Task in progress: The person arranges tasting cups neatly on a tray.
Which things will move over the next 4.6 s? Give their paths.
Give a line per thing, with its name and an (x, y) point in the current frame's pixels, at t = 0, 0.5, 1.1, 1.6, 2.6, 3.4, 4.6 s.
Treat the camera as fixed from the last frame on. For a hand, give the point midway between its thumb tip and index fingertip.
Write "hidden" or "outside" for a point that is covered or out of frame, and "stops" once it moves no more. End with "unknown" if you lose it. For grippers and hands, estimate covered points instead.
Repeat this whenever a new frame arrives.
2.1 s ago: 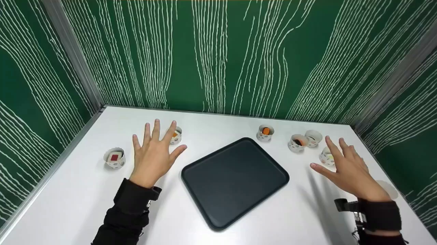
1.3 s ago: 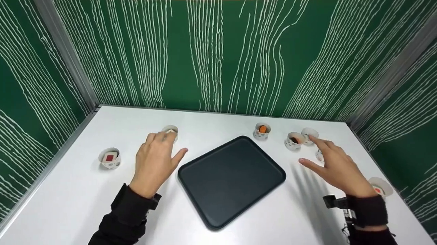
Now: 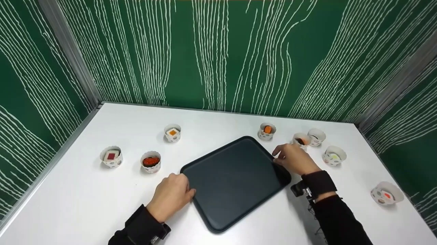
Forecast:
left hand: (199, 193) (198, 193) (197, 182) (199, 170) (203, 168) (191, 145) (182, 131)
right hand: (283, 158) (284, 160) (291, 169) (296, 182) (300, 192) (299, 186) (298, 184)

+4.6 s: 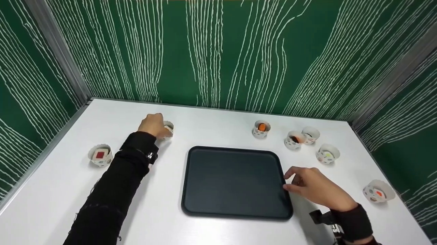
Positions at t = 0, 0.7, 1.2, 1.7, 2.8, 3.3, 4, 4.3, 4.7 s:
paper cup with orange-centered square sushi: (165, 130) (165, 131) (165, 131) (166, 131) (193, 139) (213, 154) (231, 170) (234, 172) (236, 174)
left hand: (175, 129) (174, 127) (174, 129) (175, 128) (205, 137) (225, 152) (243, 168) (246, 170) (249, 172)
right hand: (292, 183) (292, 183) (292, 183) (292, 182) (281, 167) (272, 165) (264, 167) (260, 169) (258, 172)

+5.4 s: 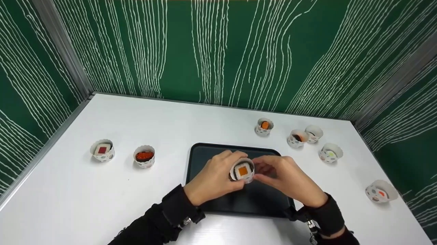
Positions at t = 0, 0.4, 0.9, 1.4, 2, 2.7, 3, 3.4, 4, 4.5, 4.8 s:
paper cup with orange-centered square sushi: (242, 171) (243, 169) (244, 167) (247, 168) (253, 169) (254, 170) (254, 170) (250, 170) (228, 157) (212, 153) (208, 150)
left hand: (255, 169) (254, 168) (253, 166) (251, 165) (252, 167) (253, 171) (252, 170) (237, 153) (214, 132) (211, 130) (210, 131)
right hand: (259, 170) (259, 168) (258, 167) (257, 167) (258, 169) (259, 169) (259, 170) (256, 168) (232, 156) (218, 150) (212, 148)

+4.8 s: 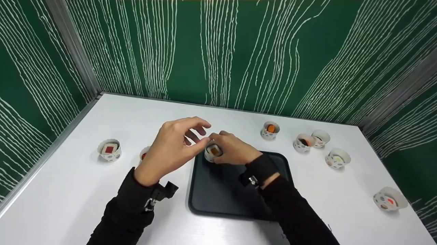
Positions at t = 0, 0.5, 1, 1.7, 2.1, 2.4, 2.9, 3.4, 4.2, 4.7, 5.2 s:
left hand: (218, 133) (219, 134) (220, 135) (221, 136) (223, 139) (225, 142) (224, 148) (210, 144) (170, 146) (166, 153) (160, 153)
right hand: (218, 151) (214, 151) (214, 151) (221, 145) (230, 146) (239, 153) (255, 164) (263, 170) (268, 172) (270, 173) (271, 173)

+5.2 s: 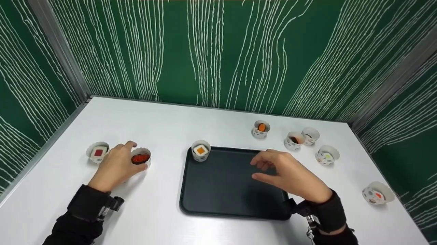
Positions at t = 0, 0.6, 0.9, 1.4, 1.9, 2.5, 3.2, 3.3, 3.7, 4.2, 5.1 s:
paper cup with red roe sushi: (141, 159) (141, 159) (142, 157) (146, 155) (158, 154) (182, 152) (207, 157) (211, 158) (223, 165) (232, 173) (236, 171)
left hand: (150, 154) (152, 157) (152, 156) (157, 154) (169, 151) (194, 150) (221, 157) (224, 158) (236, 164) (245, 172) (246, 172)

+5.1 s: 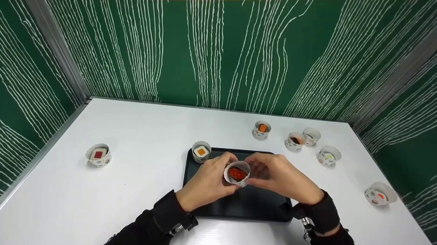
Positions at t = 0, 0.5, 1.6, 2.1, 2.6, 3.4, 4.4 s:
paper cup with red roe sushi: (237, 174) (238, 171) (243, 170) (245, 170) (246, 171) stops

